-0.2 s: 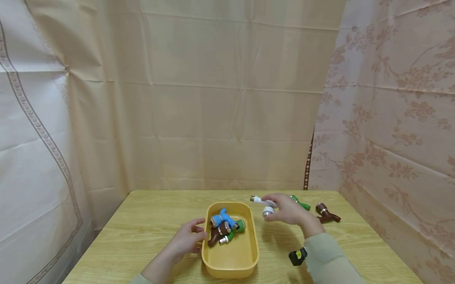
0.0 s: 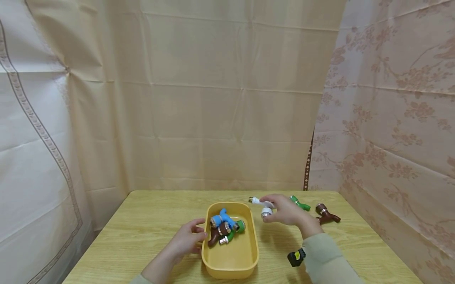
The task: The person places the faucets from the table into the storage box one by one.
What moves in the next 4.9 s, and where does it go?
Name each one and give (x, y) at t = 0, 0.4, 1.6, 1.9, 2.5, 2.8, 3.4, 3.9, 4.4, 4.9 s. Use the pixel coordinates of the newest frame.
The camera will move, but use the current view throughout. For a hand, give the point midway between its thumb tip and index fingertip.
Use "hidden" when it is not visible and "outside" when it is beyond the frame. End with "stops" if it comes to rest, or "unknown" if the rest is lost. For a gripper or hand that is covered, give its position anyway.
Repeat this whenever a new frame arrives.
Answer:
white faucet: (264, 205) (260, 206) (248, 206) (246, 206) (240, 206) (237, 207) (232, 208) (232, 208) (232, 213) (232, 213)
right hand: (261, 210) (258, 210) (247, 211) (244, 211) (238, 212) (235, 213) (231, 214) (230, 214) (230, 210) (231, 209)

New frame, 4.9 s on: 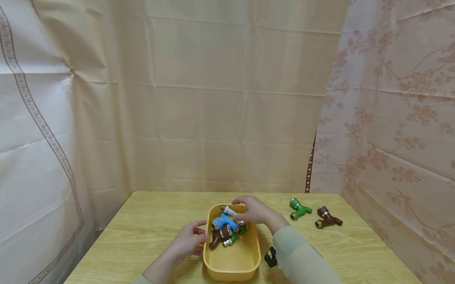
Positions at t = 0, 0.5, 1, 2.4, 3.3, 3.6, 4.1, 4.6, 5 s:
right hand: (233, 211) (235, 207) (239, 201) (262, 194) (278, 193) (282, 193) (285, 197) (287, 201) (288, 205)

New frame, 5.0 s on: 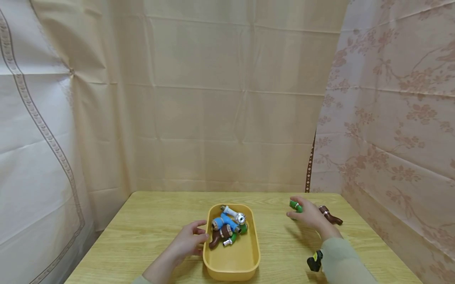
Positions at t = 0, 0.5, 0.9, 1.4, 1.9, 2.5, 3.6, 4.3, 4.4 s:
green faucet: (298, 207) (298, 207) (298, 207) (298, 208) (295, 212) (287, 218) stops
right hand: (288, 205) (290, 208) (290, 212) (290, 214) (289, 217) (282, 219) (283, 204) stops

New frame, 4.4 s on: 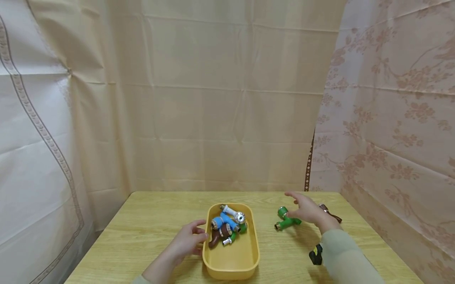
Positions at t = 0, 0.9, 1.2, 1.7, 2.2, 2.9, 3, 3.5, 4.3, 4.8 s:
green faucet: (287, 220) (287, 220) (286, 219) (284, 219) (282, 221) (281, 222) (281, 222) (281, 222) (280, 217) (279, 211)
right hand: (285, 203) (283, 212) (283, 215) (283, 217) (283, 218) (282, 219) (282, 219) (282, 219) (282, 216) (281, 209)

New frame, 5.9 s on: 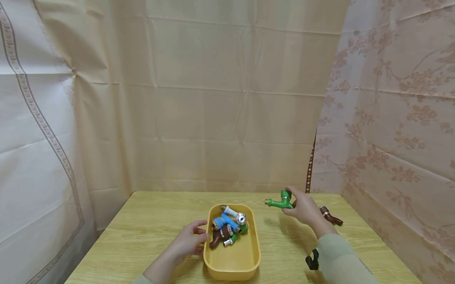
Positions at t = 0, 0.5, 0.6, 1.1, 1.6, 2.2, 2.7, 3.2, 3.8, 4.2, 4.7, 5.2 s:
green faucet: (282, 201) (279, 202) (278, 203) (274, 203) (270, 204) (263, 205) (258, 207) (252, 211) (244, 216) (238, 223) (233, 228) (233, 233)
right hand: (284, 200) (280, 200) (279, 201) (274, 201) (270, 202) (264, 204) (258, 206) (252, 209) (244, 215) (238, 220) (233, 224) (231, 228)

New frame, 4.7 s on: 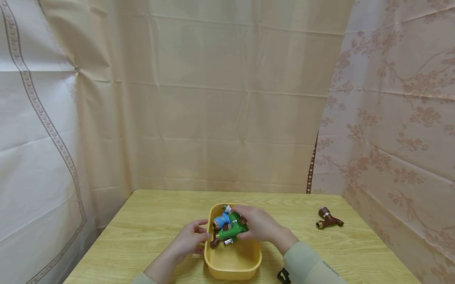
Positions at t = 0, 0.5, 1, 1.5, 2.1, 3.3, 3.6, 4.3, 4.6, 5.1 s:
green faucet: (234, 228) (233, 232) (238, 252) stops
right hand: (234, 224) (232, 227) (231, 230) (232, 228) (240, 218) (265, 204) (271, 202) (286, 201) (291, 203) (298, 208)

